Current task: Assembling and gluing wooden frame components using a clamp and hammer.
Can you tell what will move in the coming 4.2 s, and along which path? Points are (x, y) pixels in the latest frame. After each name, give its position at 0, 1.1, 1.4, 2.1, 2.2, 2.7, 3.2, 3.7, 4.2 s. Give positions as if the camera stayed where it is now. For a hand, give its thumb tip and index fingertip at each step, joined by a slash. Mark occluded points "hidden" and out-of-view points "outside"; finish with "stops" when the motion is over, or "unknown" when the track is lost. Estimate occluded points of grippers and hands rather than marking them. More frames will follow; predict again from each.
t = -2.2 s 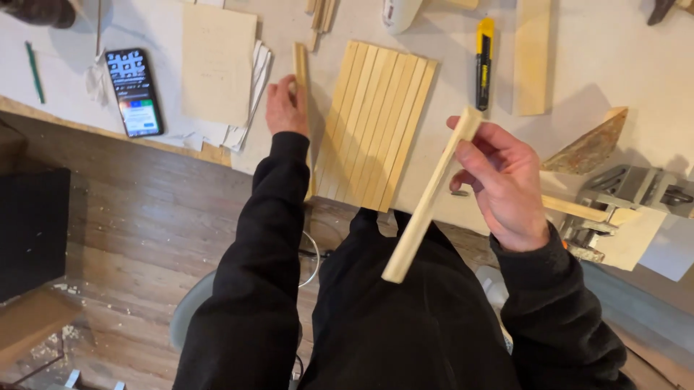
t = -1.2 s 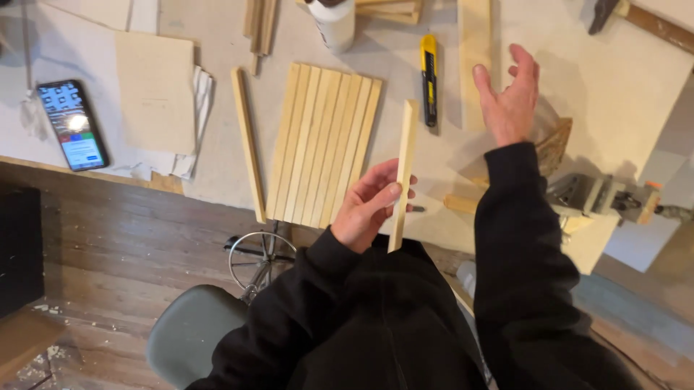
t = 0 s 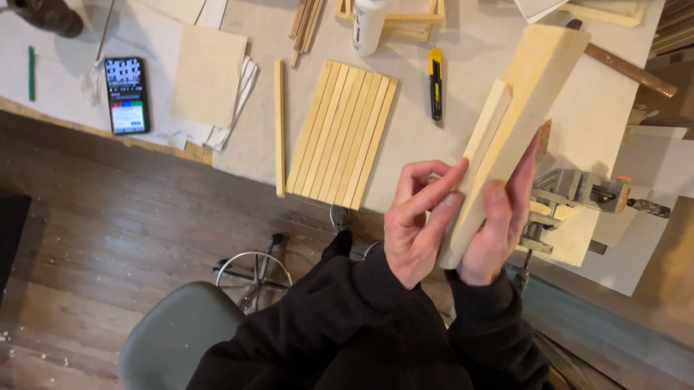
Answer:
grooved thin wooden strip: (474, 163) (536, 288) (536, 282) (517, 281) (505, 274) (513, 265) (480, 266) (482, 274) (485, 278)
wide wooden sanding block: (512, 146) (594, 275) (594, 263) (577, 261) (527, 305) (534, 301) (520, 260) (486, 329) (552, 259)
left hand: (456, 200)/(465, 165) (515, 318)/(528, 294) (514, 318)/(526, 291) (498, 316)/(510, 290) (487, 307)/(500, 279) (492, 301)/(503, 276) (465, 299)/(474, 272) (466, 299)/(478, 274) (468, 311)/(480, 287)
right hand: (497, 186)/(527, 134) (577, 307)/(608, 248) (580, 294)/(603, 234) (564, 295)/(587, 241) (523, 322)/(538, 272) (528, 314)/(548, 262) (511, 284)/(539, 235) (495, 325)/(511, 272) (537, 283)/(572, 229)

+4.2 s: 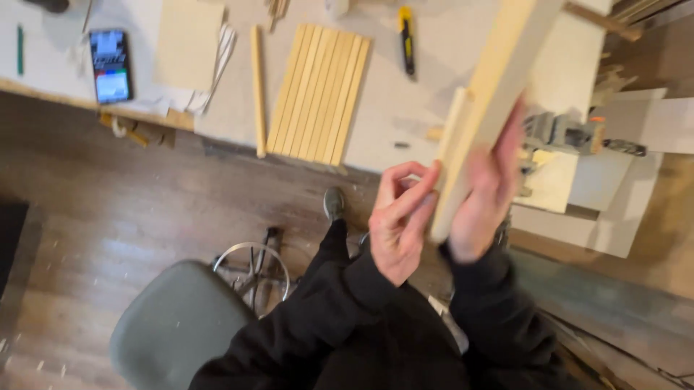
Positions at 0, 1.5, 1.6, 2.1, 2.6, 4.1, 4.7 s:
grooved thin wooden strip: (445, 160) (401, 146) (425, 153) (425, 156) (421, 195) (430, 166) (448, 174)
wide wooden sanding block: (494, 110) (410, 205) (460, 134) (448, 167) (607, 127) (445, 207) (490, 136)
left hand: (432, 200)/(438, 166) (393, 177)/(396, 144) (413, 188)/(416, 156) (418, 190)/(424, 158) (402, 198)/(416, 166) (419, 199)/(419, 161) (444, 214)/(446, 177)
right hand: (486, 145)/(516, 96) (418, 204)/(434, 163) (453, 161)/(470, 119) (441, 200)/(470, 155) (666, 116)/(673, 79) (444, 229)/(473, 177) (494, 172)/(523, 123)

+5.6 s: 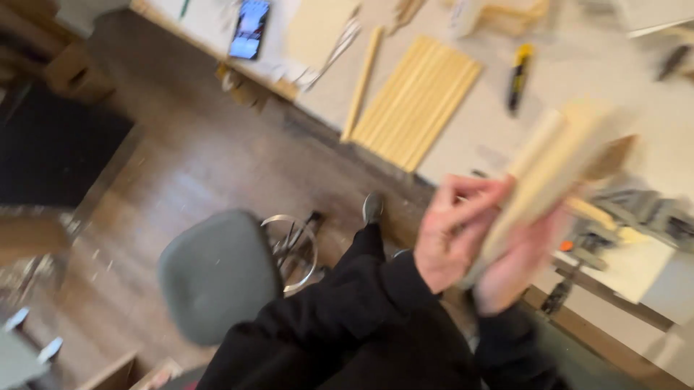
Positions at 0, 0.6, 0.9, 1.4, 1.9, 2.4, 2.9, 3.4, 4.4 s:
grooved thin wooden strip: (516, 173) (260, 109) (259, 72) (300, 91) (389, 137) (472, 145) (478, 195) (486, 162) (482, 166)
wide wooden sanding block: (537, 186) (362, 133) (363, 118) (406, 150) (456, 150) (473, 143) stops
left hand: (475, 218)/(488, 187) (264, 117)/(261, 109) (278, 73)/(261, 68) (307, 97)/(299, 87) (387, 132)/(400, 132) (457, 144)/(481, 146) (454, 183)/(466, 178) (439, 201)/(449, 163) (438, 181)/(460, 163)
right hand: (532, 214)/(583, 180) (359, 132)/(376, 107) (357, 117)/(372, 95) (404, 143)/(423, 129) (452, 148)/(472, 140) (467, 169)/(489, 159) (476, 190)/(493, 187) (489, 159)/(518, 142) (497, 148)/(501, 142)

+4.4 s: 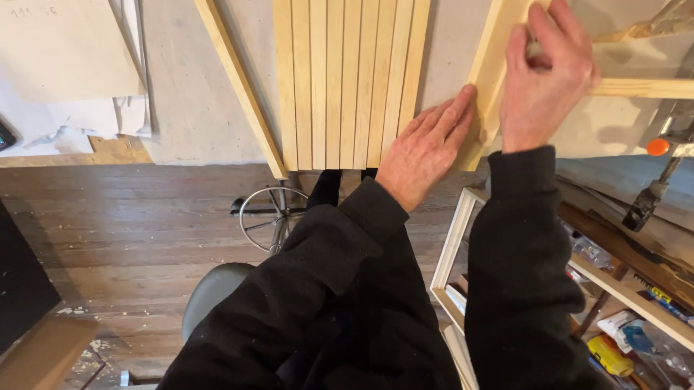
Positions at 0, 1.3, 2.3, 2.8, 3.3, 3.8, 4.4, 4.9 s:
grooved thin wooden strip: (504, 81) (507, 77) (541, 156) (606, 188) (516, 91) (503, 62) (504, 69) (492, 112)
left hand: (442, 139)/(469, 101) (441, 159)/(466, 103) (515, 185)/(554, 154) (541, 214)/(558, 151) (443, 190)/(452, 137) (442, 174)/(461, 118) (442, 170)/(464, 117) (440, 168)/(463, 120)
right hand: (522, 34)/(528, 20) (523, 25)/(532, 8) (565, 135)/(546, 101) (559, 178)/(514, 159) (516, 90)/(536, 66) (493, 67)/(515, 42) (488, 100)/(507, 71) (482, 127)/(500, 97)

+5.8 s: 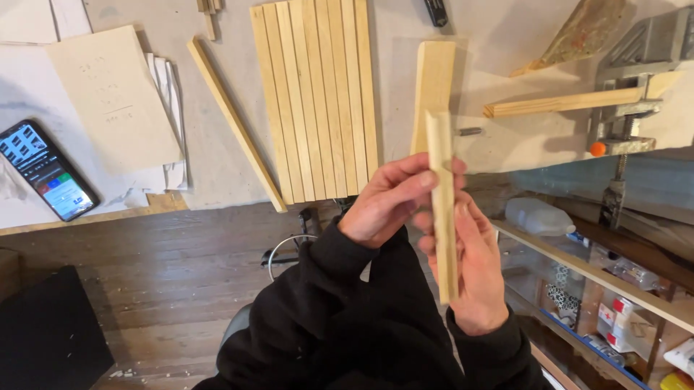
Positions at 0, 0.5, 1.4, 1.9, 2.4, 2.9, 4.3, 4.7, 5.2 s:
grooved thin wooden strip: (442, 206) (444, 350) outside outside (604, 352) (648, 332) (640, 379) (616, 357) (630, 344)
wide wooden sanding block: (433, 103) (438, 124) outside outside outside outside outside outside outside
left hand: (431, 178)/(462, 164) (418, 335)/(485, 307) outside/(652, 370) outside (626, 356)/(629, 288) (652, 348)/(658, 287) (638, 373)/(654, 335) (622, 359)/(633, 314) (629, 342)/(644, 306)
right hand: (468, 205)/(450, 179) (416, 155)/(427, 131) outside/(681, 388) outside outside outside outside/(659, 379) outside/(680, 363) (675, 387)/outside

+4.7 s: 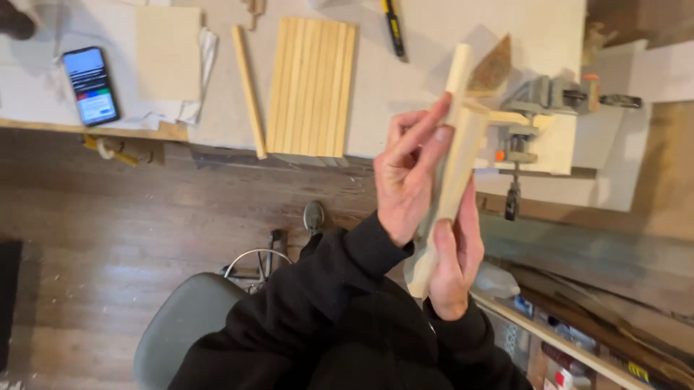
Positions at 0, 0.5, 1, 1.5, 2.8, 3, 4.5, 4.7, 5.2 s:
grooved thin wooden strip: (444, 141) (458, 147) (445, 133) (469, 143) (462, 165) (467, 157) (457, 143) (453, 133) (466, 140)
wide wooden sanding block: (448, 197) (496, 117) (455, 173) (488, 155) (533, 225) (522, 203) (468, 197) (457, 208) (495, 143)
left hand: (445, 139)/(446, 104) (457, 146)/(458, 113) (448, 136)/(450, 99) (460, 152)/(465, 116) (454, 149)/(464, 112) (461, 148)/(465, 109) (459, 142)/(459, 113) (456, 136)/(456, 106) (465, 144)/(468, 112)
right hand: (456, 203)/(484, 158) (475, 158)/(505, 115) (454, 192)/(489, 150) (470, 184)/(509, 143) (531, 235)/(543, 182) (550, 222)/(520, 160) (472, 210)/(488, 168) (470, 216)/(486, 174) (489, 183)/(504, 142)

